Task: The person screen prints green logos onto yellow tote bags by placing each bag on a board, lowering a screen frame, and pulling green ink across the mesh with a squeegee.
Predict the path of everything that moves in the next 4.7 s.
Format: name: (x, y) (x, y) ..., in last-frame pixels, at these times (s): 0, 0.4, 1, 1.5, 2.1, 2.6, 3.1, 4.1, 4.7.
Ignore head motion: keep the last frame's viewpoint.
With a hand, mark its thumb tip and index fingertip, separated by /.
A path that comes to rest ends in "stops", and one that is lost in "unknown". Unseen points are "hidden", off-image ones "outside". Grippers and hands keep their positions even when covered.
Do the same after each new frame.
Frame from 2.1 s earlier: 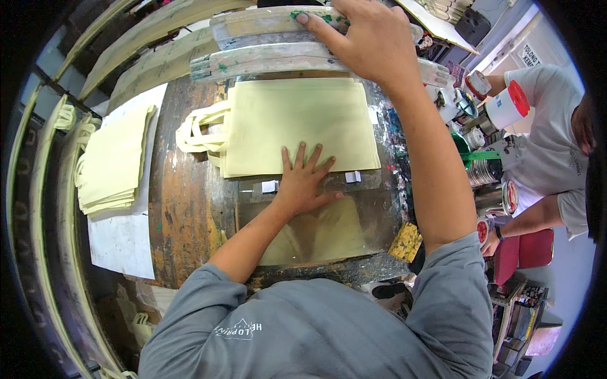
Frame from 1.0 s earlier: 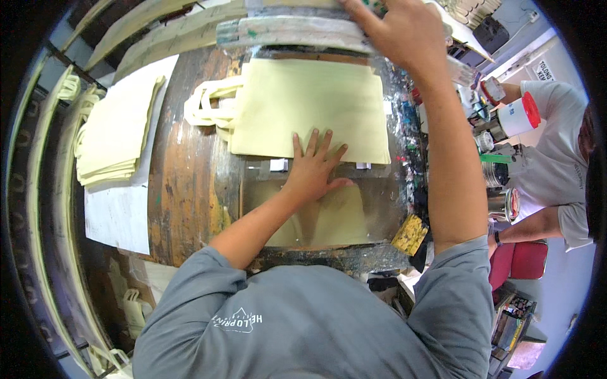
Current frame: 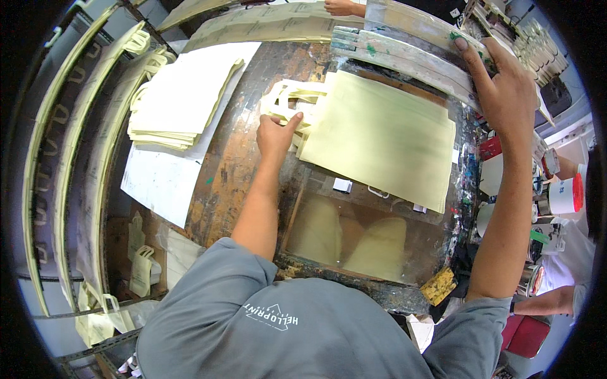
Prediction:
screen frame with green mesh: (408, 63) (418, 70) (437, 79) (432, 80) (417, 71) (409, 68) (405, 132) stops
wooden squeegee: (427, 28) (423, 35) (424, 44) (414, 49) hidden hidden (404, 139) (411, 74) (407, 81)
left hand: (300, 117)/(281, 124) (289, 116)/(277, 119) (408, 202)/(415, 179) (386, 142)/(364, 101) (411, 189)/(415, 167) (414, 182)/(409, 149) (352, 195)/(326, 144) (340, 186)/(315, 130) (413, 83)/(387, 70)
right hand: (461, 47)/(481, 46) (452, 43)/(478, 71) (451, 36)/(476, 64) (449, 44)/(475, 72) (451, 38)/(481, 74) (450, 37)/(479, 67) (424, 170)/(435, 141) (419, 90)/(426, 71) (417, 97)/(423, 80)

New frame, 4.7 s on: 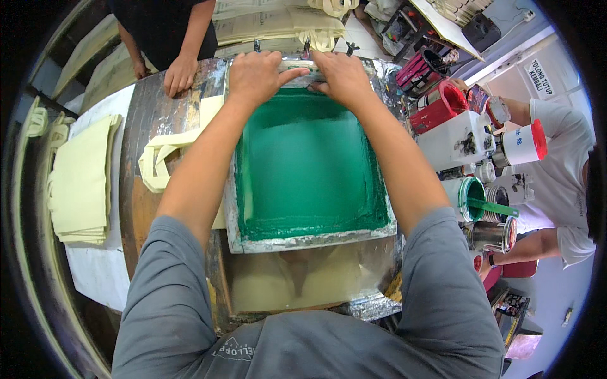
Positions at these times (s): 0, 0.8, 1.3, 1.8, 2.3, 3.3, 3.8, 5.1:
screen frame with green mesh: (308, 161) (308, 161) (308, 161) (309, 112) (332, 60) (329, 62) (352, 69) (307, 154)
wooden squeegee: (299, 72) (305, 195) (308, 223) (309, 41) outside (281, 2) hidden (308, 123)
yellow tote bag: (209, 118) (209, 118) (209, 118) (298, 151) (288, 141) (119, 183) stops
yellow tote bag: hidden hidden hidden (322, 276) (322, 276) (304, 174) (291, 166) (213, 164)
left hand: (305, 73)/(270, 67) (307, 206)/(272, 194) (248, 246)/(221, 222) (229, 203)/(204, 180) (140, 146)/(153, 121) (339, 213)/(343, 190) (345, 214)/(353, 191) (269, 251)/(221, 209)
right hand: (316, 85)/(319, 63) (325, 213)/(325, 191) (325, 231)/(335, 209) (331, 42)/(404, 32) outside/(401, 3) outside outside (320, 138)/(324, 117)

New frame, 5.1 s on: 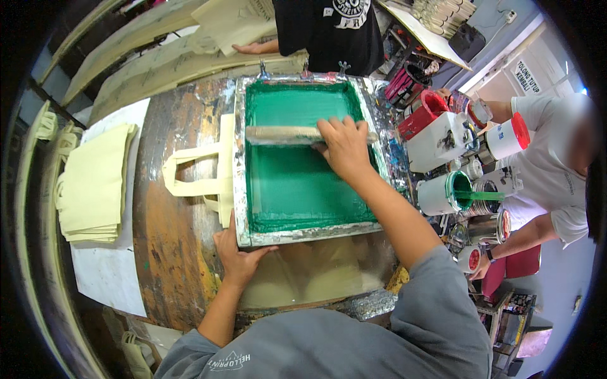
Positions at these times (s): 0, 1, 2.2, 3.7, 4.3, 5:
screen frame with green mesh: (308, 159) (308, 159) (291, 150) (323, 85) (304, 91) (309, 159)
wooden squeegee: (308, 135) (303, 124) (297, 115) hidden (299, 52) (316, 203)
yellow tote bag: hidden hidden (302, 221) (288, 171) (225, 174) (225, 174)
left hand: (275, 250)/(232, 210) (301, 131)/(273, 125) (255, 189)/(210, 163) (311, 231)/(305, 190) (283, 188)/(258, 157) (276, 249)/(232, 212)
right hand: (319, 148)/(322, 129) (315, 139)/(319, 117) (338, 139)/(363, 110) (325, 11)/(368, 23) (318, 58)/(363, 59) (334, 207)/(331, 192)

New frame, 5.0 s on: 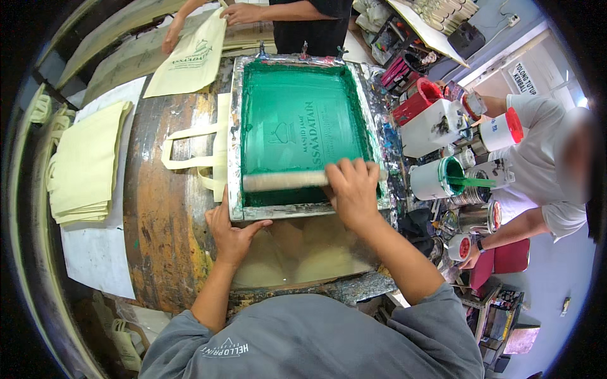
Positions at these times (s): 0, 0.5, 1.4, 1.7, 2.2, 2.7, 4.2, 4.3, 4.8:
screen frame with green mesh: (305, 133) (305, 133) (305, 133) (305, 133) (305, 133) (305, 133) (346, 83) (333, 75) (330, 72)
wooden squeegee: (311, 180) (303, 69) (298, 99) (302, 158) (302, 182) (310, 174) (346, 51) (332, 41) (336, 43)
yellow tote bag: (221, 147) (221, 147) (221, 147) (221, 147) (221, 147) (221, 147) (174, 125) (156, 128) (99, 197)
left hand: (268, 226)/(226, 186) (259, 223)/(220, 182) (303, 105)/(273, 98) (304, 166)/(273, 157) (254, 219)/(216, 180) (247, 214)/(226, 189) (93, 130)/(93, 119) (81, 135)/(80, 124) (217, 224)/(208, 202)
right hand: (328, 185)/(326, 169) (313, 82)/(312, 57) (321, 113)/(318, 94) (326, 171)/(320, 148) (298, 194)/(308, 171) (298, 189)/(322, 168) (330, 44)/(367, 48) (323, 37)/(361, 40) (323, 38)/(358, 39)

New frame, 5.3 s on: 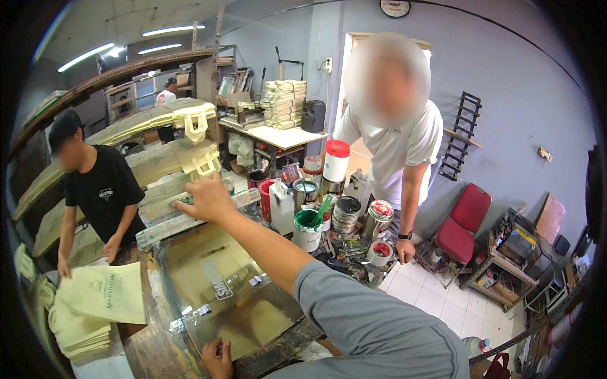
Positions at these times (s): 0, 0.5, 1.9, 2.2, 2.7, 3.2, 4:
wooden squeegee: (185, 206) (185, 204) (184, 198) (184, 198) (178, 196) (183, 194) (182, 192)
left hand: (226, 345)/(219, 342) (226, 343)/(219, 341) (104, 333)/(94, 328) (103, 334)/(96, 329) (93, 335)/(91, 329) (98, 337)/(96, 330) (98, 334)/(95, 324)
right hand: (175, 207)/(192, 195) (174, 205)/(192, 195) (173, 197)/(193, 190) (173, 197)/(192, 189) (168, 194)/(187, 188) (172, 194)/(191, 187) (173, 192)/(190, 183)

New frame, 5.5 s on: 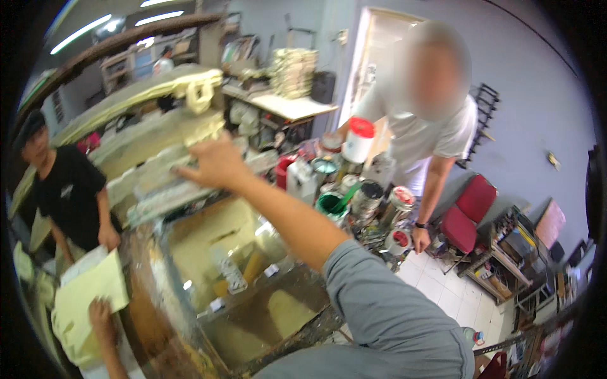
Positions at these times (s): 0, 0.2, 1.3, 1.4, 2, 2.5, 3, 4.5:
screen frame with green mesh: (199, 189) (192, 185) (191, 195) (200, 216) (221, 245) stops
wooden squeegee: (188, 171) (184, 162) (180, 175) (187, 195) (235, 271) (207, 216) (195, 198) (236, 273)
yellow tote bag: (93, 296) (155, 281) (170, 273) stops
left hand: (103, 316)/(102, 304) (199, 297)/(190, 283) (211, 260)/(182, 247) (179, 259)/(158, 247) (228, 313)/(188, 298) (230, 317)/(187, 299) (193, 247)/(166, 227) (227, 277)/(206, 281)
right hand: (171, 172)/(190, 158) (177, 164)/(197, 143) (176, 178)/(202, 164) (194, 205)/(210, 183) (253, 274)/(243, 258) (219, 219)/(211, 209) (208, 201)/(200, 187) (258, 266)/(254, 251)

